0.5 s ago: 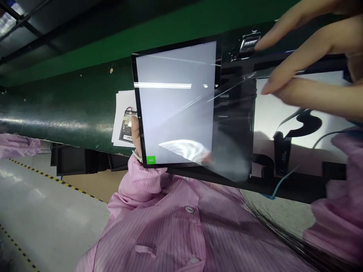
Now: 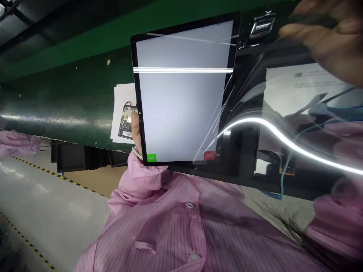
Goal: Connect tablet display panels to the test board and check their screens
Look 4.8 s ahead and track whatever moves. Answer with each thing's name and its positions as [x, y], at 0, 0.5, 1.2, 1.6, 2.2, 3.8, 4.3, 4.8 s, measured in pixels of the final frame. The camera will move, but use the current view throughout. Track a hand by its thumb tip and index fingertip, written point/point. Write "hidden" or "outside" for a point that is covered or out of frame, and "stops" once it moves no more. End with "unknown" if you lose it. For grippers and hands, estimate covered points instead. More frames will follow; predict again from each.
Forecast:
tablet display panel: [183, 94] [182, 98] [178, 106] [169, 115] [184, 114] [201, 115] [187, 119] [190, 119]
clear protective film: hidden [191, 100] [178, 102] [168, 114] hidden hidden hidden hidden
yellow test board ribbon cable: hidden [137, 99] [137, 99] [137, 99] [137, 99] [137, 99] [142, 110] [147, 112]
left hand: [130, 111]/[160, 99] [132, 113]/[160, 95] [132, 109]/[158, 96] [130, 103]/[153, 97] [151, 121]/[158, 108] [134, 124]/[133, 108] [147, 113]/[146, 119] [153, 115]/[152, 119]

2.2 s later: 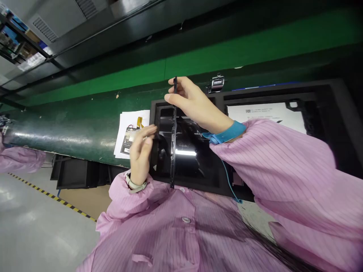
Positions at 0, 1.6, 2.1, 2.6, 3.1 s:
tablet display panel: [174, 134] [189, 137] [180, 140] stops
yellow test board ribbon cable: [140, 122] [140, 122] [144, 130] [147, 133] [132, 120]
left hand: [149, 138]/[154, 129] [137, 141]/[136, 129] [147, 134]/[147, 138] [152, 135]/[151, 138] [133, 134]/[126, 126]
right hand: [163, 98]/[165, 85] [202, 112]/[198, 104] [197, 117]/[197, 105] [154, 137]/[153, 141] [179, 120]/[178, 120]

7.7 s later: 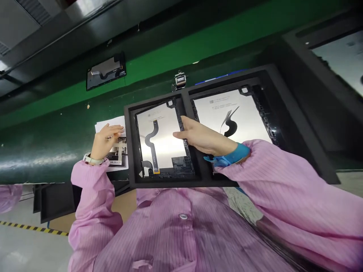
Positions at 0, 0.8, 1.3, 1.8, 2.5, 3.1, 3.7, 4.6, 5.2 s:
yellow test board ribbon cable: [116, 135] [116, 120] [126, 132] [130, 142] [131, 143] [132, 144] [118, 144] [118, 139] [118, 139]
left hand: [119, 132]/[124, 133] [118, 120]/[123, 120] [130, 131]/[130, 140] [135, 140]/[133, 148] [138, 141]/[134, 149] [140, 143]/[136, 149] [116, 144]/[121, 140] [126, 166]/[127, 155] [141, 173]/[144, 157]

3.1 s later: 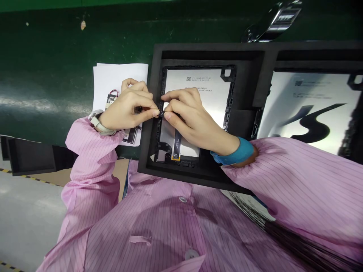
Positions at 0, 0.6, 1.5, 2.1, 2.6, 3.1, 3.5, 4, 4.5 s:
tablet display panel: [194, 117] [194, 117] [194, 117] [194, 117] [193, 116] [204, 120] [135, 113] [152, 88] [195, 115]
yellow test board ribbon cable: [150, 113] [132, 106] [134, 98] [134, 98] [134, 98] hidden hidden hidden hidden
left hand: [165, 113]/[150, 120] [128, 106]/[134, 100] [128, 140]/[131, 125] [151, 154]/[162, 136] [150, 154]/[160, 133] [156, 126]/[153, 61] [112, 99]/[116, 84] [92, 106]/[107, 108] [138, 135]/[166, 114]
right hand: [165, 114]/[164, 120] [184, 121]/[177, 107] [207, 145]/[223, 126] [208, 138]/[206, 127] [209, 138]/[217, 111] unknown

